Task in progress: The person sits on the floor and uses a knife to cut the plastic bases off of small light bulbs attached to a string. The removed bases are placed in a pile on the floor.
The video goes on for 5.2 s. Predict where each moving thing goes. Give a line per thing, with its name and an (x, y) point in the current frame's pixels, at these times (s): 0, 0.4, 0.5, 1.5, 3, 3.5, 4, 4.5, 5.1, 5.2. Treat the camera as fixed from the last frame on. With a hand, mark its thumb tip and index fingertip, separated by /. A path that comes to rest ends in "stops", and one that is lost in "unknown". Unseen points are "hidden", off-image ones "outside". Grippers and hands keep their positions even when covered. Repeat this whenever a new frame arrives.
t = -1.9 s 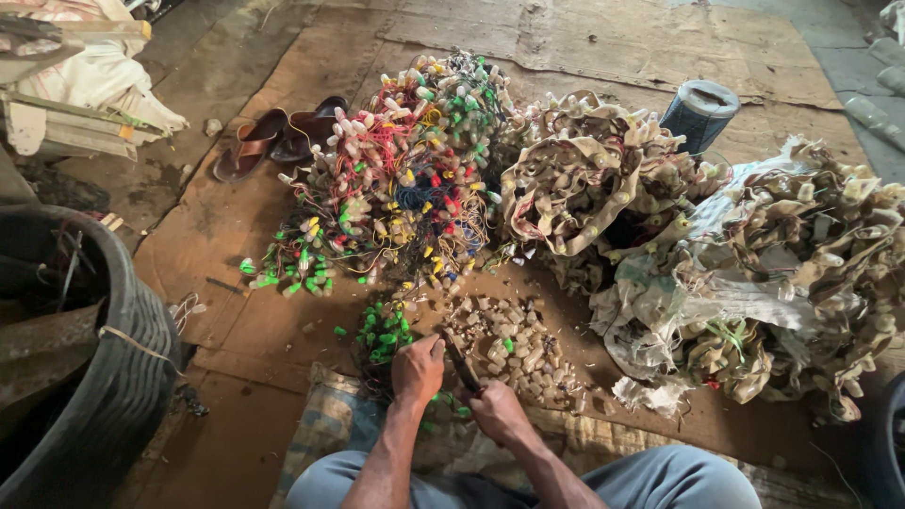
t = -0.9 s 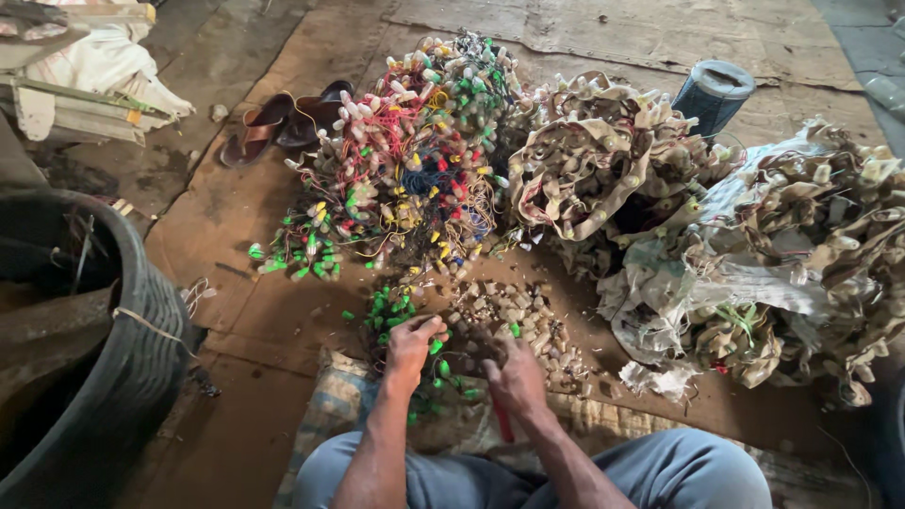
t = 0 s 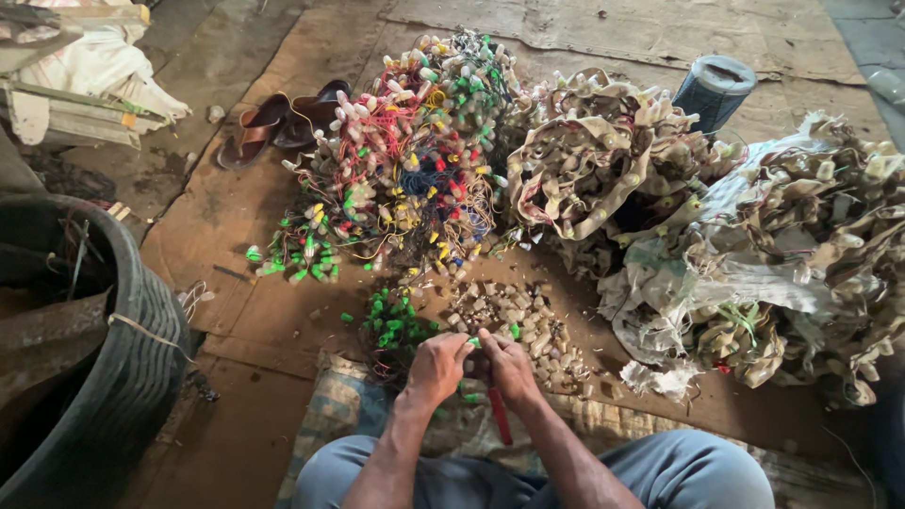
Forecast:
red-handled cutters: (493, 392) (491, 391) (490, 389) (491, 391) (496, 360) (466, 363) (463, 363) (461, 360) (491, 341) (493, 346)
string of green light bulbs: (403, 339) (401, 337) (400, 337) (402, 338) (398, 343) (403, 346) (401, 346) (398, 344) (410, 356) (410, 353)
left hand: (469, 345)/(464, 344) (465, 345)/(458, 348) (464, 343)/(458, 347) (466, 343)/(459, 348) (430, 321)/(428, 318) (420, 314)/(418, 308) (423, 319)/(420, 311) (424, 318)/(423, 311) (406, 319)/(404, 312) (410, 329)/(408, 324)
right hand: (481, 334)/(474, 351) (480, 343)/(473, 341) (480, 347)/(474, 338) (482, 338)/(477, 335) (496, 379)/(500, 391) (469, 387)/(466, 387) (462, 385)/(465, 386) (461, 377)/(461, 383) (491, 365)/(487, 368) (489, 368)/(491, 373)

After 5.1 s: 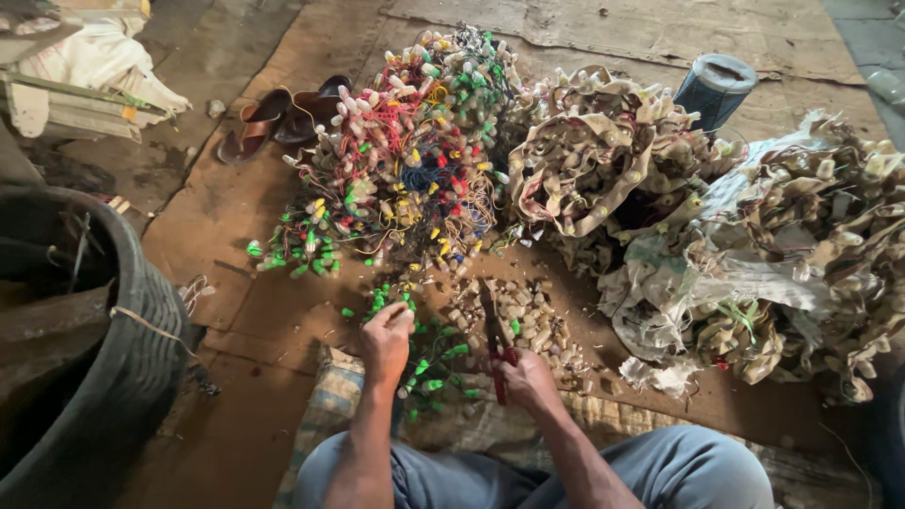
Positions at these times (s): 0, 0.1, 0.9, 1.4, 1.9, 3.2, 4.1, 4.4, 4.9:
red-handled cutters: (495, 336) (496, 342) (486, 384) (486, 374) (488, 380) (485, 376) (494, 366) (484, 359) (472, 365)
string of green light bulbs: (414, 351) (414, 347) (411, 332) (415, 333) (407, 333) stops
left hand: (411, 314)/(409, 307) (415, 324)/(413, 319) (437, 340)/(434, 327) (427, 337)/(415, 306) (461, 342)/(461, 337) (447, 351)/(449, 339) (451, 334)/(450, 326) (444, 329)/(442, 323) (435, 321)/(431, 315)
right hand: (494, 361)/(491, 363) (493, 363)/(494, 368) (465, 346)/(467, 332) (472, 335)/(469, 335) (478, 338)/(476, 338) (480, 333)/(475, 336) (508, 371)/(513, 376) (493, 383)/(487, 384) (484, 392)/(483, 391)

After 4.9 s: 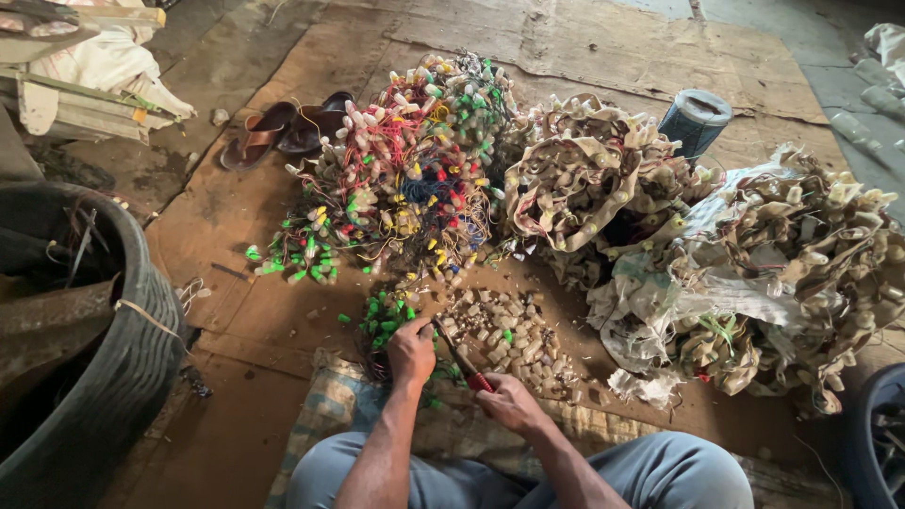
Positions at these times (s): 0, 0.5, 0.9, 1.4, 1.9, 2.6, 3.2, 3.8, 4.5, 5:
red-handled cutters: (465, 368) (466, 369) (463, 370) (458, 371) (459, 369) (491, 376) (488, 389) stops
left hand: (430, 325)/(427, 319) (430, 331)/(432, 324) (430, 331)/(431, 323) (429, 332)/(432, 325) (431, 330)/(432, 324) (423, 324)/(423, 319) (399, 319)/(394, 315) (453, 351)/(456, 343) stops
right hand: (476, 394)/(475, 394) (468, 392)/(470, 391) (465, 393)/(466, 391) (458, 394)/(465, 389) (456, 385)/(461, 402) (490, 372)/(497, 372) (462, 350)/(459, 344) (470, 346)/(467, 338) stops

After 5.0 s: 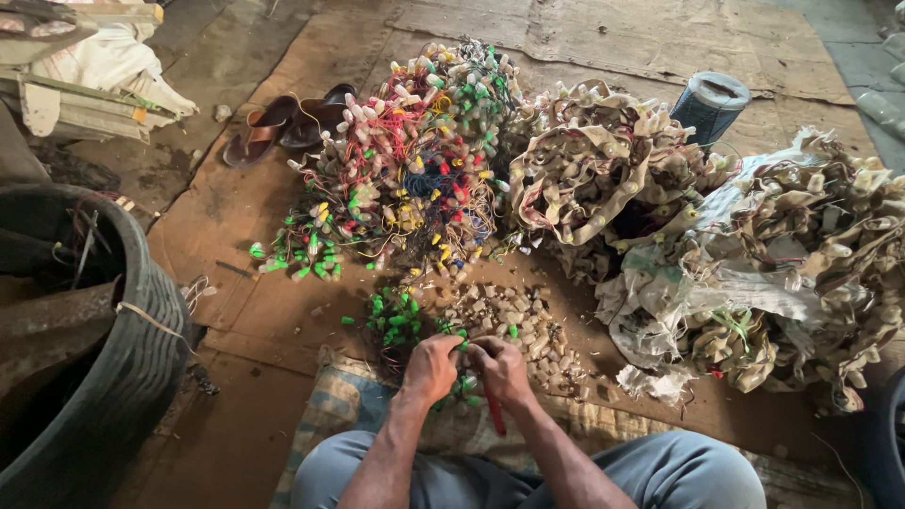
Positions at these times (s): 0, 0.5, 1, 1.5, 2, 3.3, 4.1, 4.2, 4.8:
red-handled cutters: (491, 389) (489, 386) (488, 385) (488, 380) (474, 367) (498, 365) (505, 386) stops
left hand: (457, 352)/(461, 337) (466, 355)/(464, 339) (461, 343)/(459, 341) (447, 332)/(447, 330) (439, 327)/(438, 321) (433, 318)/(429, 316) (466, 348)/(463, 339) (460, 345)/(460, 339) (458, 347)/(459, 344)
right hand: (474, 346)/(469, 343) (480, 341)/(474, 338) (491, 353)/(494, 349) (486, 393)/(488, 395) (490, 405)/(481, 387) (499, 364)/(508, 354) (478, 334)/(476, 342) (478, 339)/(476, 336) (479, 345)/(475, 336)

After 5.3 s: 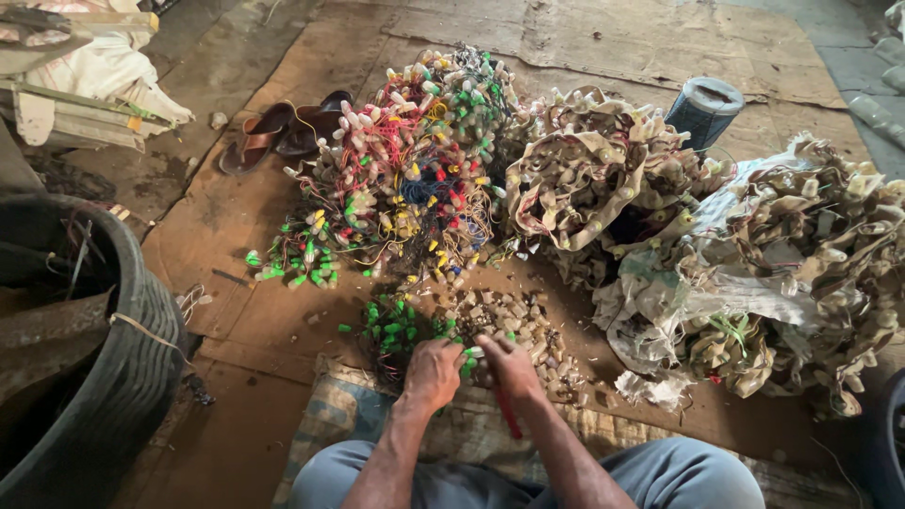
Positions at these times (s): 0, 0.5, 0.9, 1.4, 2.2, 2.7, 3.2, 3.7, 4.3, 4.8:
red-handled cutters: (502, 394) (504, 397) (504, 396) (502, 393) (505, 392) (485, 364) (467, 373) (468, 373) (470, 368) (499, 375)
left hand: (464, 356)/(459, 355) (464, 355)/(461, 350) (461, 364)/(456, 353) (465, 365)/(461, 356) (456, 341)/(457, 338) (436, 330)/(434, 326) (433, 327)/(429, 325) (435, 330)/(434, 327) (436, 330)/(433, 326) (438, 323)/(437, 316)
right hand: (484, 349)/(481, 347) (484, 350)/(480, 342) (480, 351)/(476, 350) (496, 344)/(491, 339) (506, 393)/(519, 402) (486, 407)/(481, 402) (483, 413)/(479, 405) (483, 411)/(477, 403) (473, 390)/(474, 397) (494, 389)/(501, 396)

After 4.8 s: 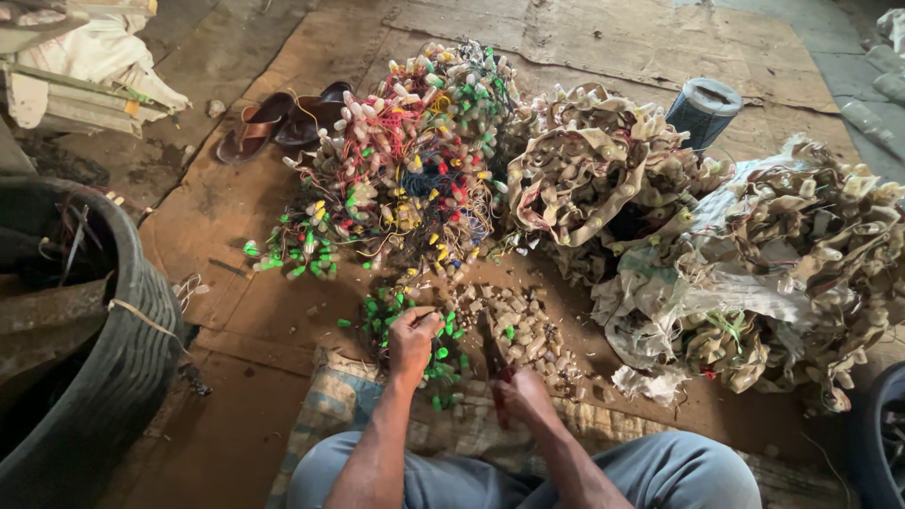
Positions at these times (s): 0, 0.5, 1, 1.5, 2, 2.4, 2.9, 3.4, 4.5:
red-handled cutters: (496, 366) (480, 390) (483, 381) (489, 380) (490, 382) (485, 384) (482, 388) (490, 381) (490, 362)
left hand: (437, 315)/(436, 308) (457, 363)/(456, 347) (465, 350)/(464, 344) (468, 348)/(467, 344) (461, 343)/(460, 336) (458, 348)/(456, 341) (457, 359)/(456, 349) (480, 344)/(476, 329) (458, 327)/(455, 321)
right hand: (492, 380)/(498, 387) (473, 373)/(479, 365) (482, 335)/(477, 342) (484, 332)/(480, 341) (480, 339)/(477, 333) (481, 351)/(477, 341) (471, 351)/(466, 347) (491, 332)/(484, 329) (497, 397)/(485, 379)

